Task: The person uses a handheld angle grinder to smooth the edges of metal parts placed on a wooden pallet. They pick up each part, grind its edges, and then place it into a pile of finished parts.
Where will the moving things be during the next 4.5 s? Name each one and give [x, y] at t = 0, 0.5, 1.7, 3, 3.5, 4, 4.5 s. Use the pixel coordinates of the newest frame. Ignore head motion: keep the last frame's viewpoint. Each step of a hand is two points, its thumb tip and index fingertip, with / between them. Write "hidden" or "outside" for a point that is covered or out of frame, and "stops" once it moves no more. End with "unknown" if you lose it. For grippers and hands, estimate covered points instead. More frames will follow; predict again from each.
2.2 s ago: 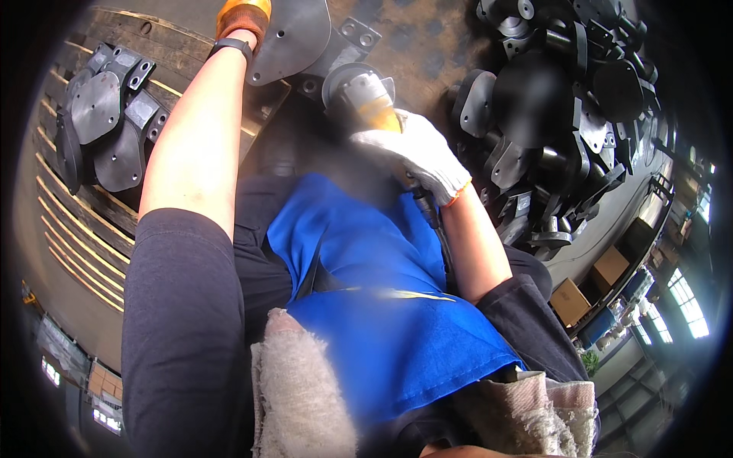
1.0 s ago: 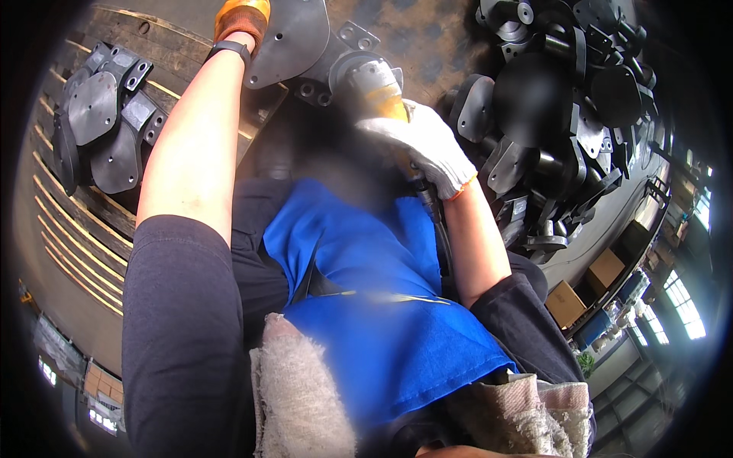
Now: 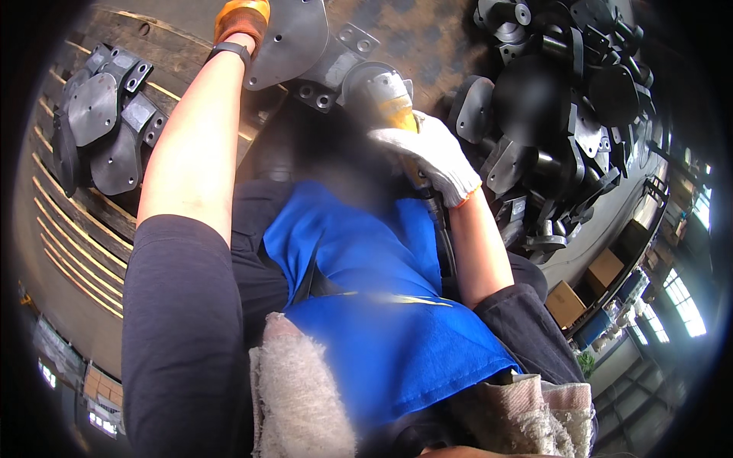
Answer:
yellow angle grinder: [395, 112] [384, 116] [379, 109] [371, 124] [363, 121] [373, 123] [370, 115]
right hand: [376, 134]/[386, 133] [363, 141]/[375, 133] [361, 138]/[372, 129] [346, 170]/[361, 144] [347, 156]/[362, 145] [350, 152]/[367, 141] [351, 143]/[365, 136]

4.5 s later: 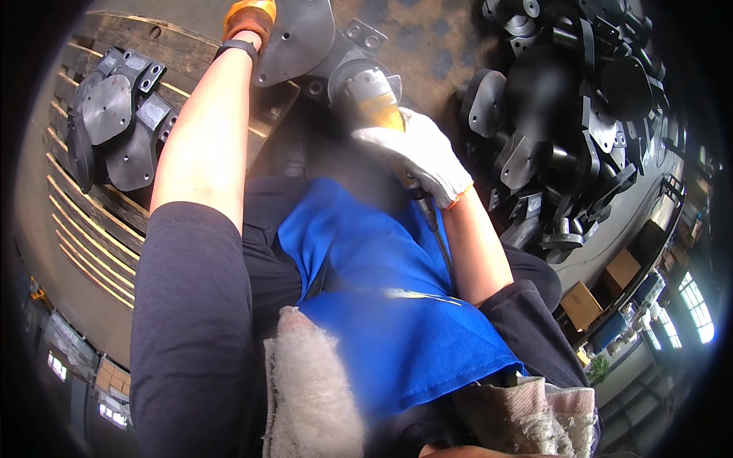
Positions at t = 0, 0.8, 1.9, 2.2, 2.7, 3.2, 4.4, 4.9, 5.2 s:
yellow angle grinder: [380, 110] [379, 118] [374, 135] [371, 126] [381, 121] [392, 105] [393, 117] [402, 100] [403, 94]
metal bracket with oval plate: [308, 45] [308, 44] [288, 44] [295, 43] [307, 41] [313, 40] stops
left hand: outside/[245, 10] [254, 3]/[245, 11] [237, 9]/[236, 10] [233, 12]/[229, 11] [254, 12]/[252, 12] [258, 10]/[257, 10] [258, 10]/[259, 11] [264, 4]/[258, 9] outside/[259, 6]
right hand: [361, 138]/[377, 131] [360, 148]/[371, 143] [358, 167]/[371, 156] [344, 154]/[367, 155] [360, 154]/[378, 145] [369, 134]/[384, 133] [374, 137]/[386, 139] [380, 124]/[394, 128] [382, 123]/[393, 127]

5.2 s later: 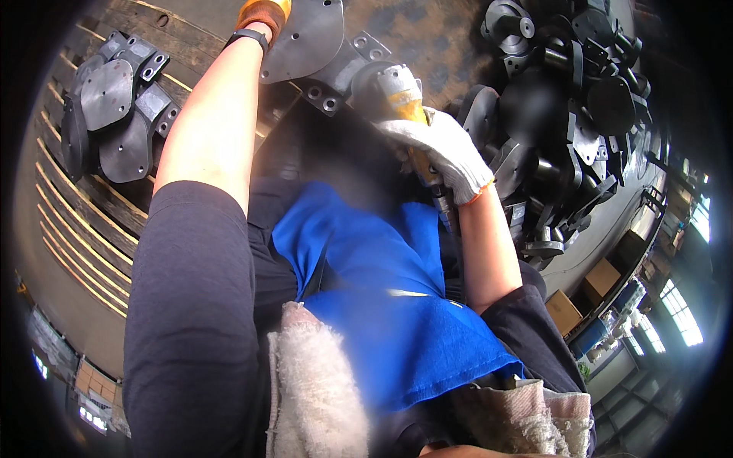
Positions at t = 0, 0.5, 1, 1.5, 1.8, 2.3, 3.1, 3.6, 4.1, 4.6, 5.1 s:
yellow angle grinder: [405, 105] [383, 130] [387, 129] [374, 123] [377, 123] [390, 114] [507, 212] [492, 210] [489, 200] [510, 224] [583, 235]
metal bracket with oval plate: [315, 45] [315, 45] [313, 44] [308, 44] [310, 44] [309, 45] [304, 50] [323, 53] [323, 59] [226, 38] [174, 55]
left hand: [273, 1]/[263, 8] outside/[260, 7] outside/[259, 5] outside/[252, 7] outside/[256, 6] outside/[255, 7] [265, 3]/[254, 11] [269, 29]/[270, 20] [317, 40]/[297, 18] [207, 18]/[187, 27] [172, 98]/[160, 82]
right hand: [385, 131]/[393, 135] [366, 159]/[381, 155] [367, 156]/[378, 148] [358, 152]/[374, 143] [361, 154]/[375, 146] [371, 139]/[380, 132] [492, 228]/[479, 215] [473, 234]/[463, 217] [476, 219]/[462, 203] [492, 239]/[478, 221] [574, 248]/[556, 227]

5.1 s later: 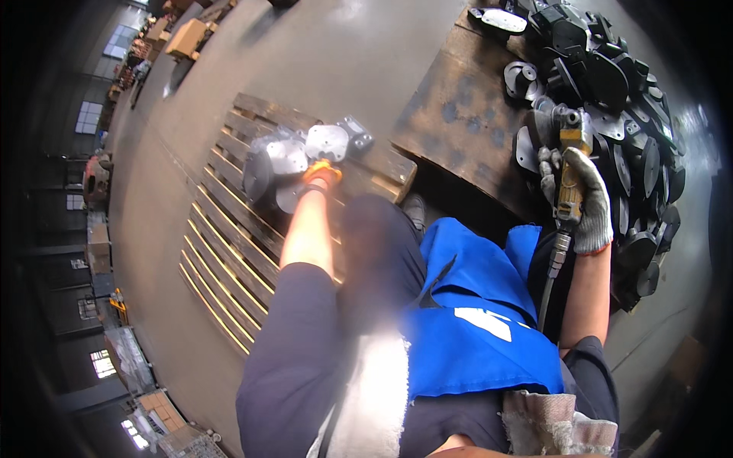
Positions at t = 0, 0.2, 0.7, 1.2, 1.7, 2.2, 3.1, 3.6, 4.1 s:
yellow angle grinder: [573, 143] [587, 160] [638, 187] [645, 215] [641, 197] [643, 195] [634, 175] [591, 175] [518, 179]
metal bracket with oval plate: [562, 173] [562, 173] [562, 173] [540, 177] [537, 173] [548, 176] [450, 127] [461, 143] [446, 139]
left hand: [331, 173]/[321, 163] [317, 161]/[309, 159] [443, 99]/[437, 91] [525, 152]/[510, 148] [523, 159]/[510, 160] [538, 160]/[511, 164] [431, 121]/[417, 135] [429, 117]/[416, 125] [432, 110]/[416, 118]
right hand: [572, 154]/[556, 152] [578, 160]/[564, 158] [635, 185]/[623, 175] [643, 211]/[633, 200] [638, 196]/[629, 189] [638, 191]/[628, 185] [630, 177]/[617, 172] [576, 184]/[569, 185] [510, 195]/[510, 198]

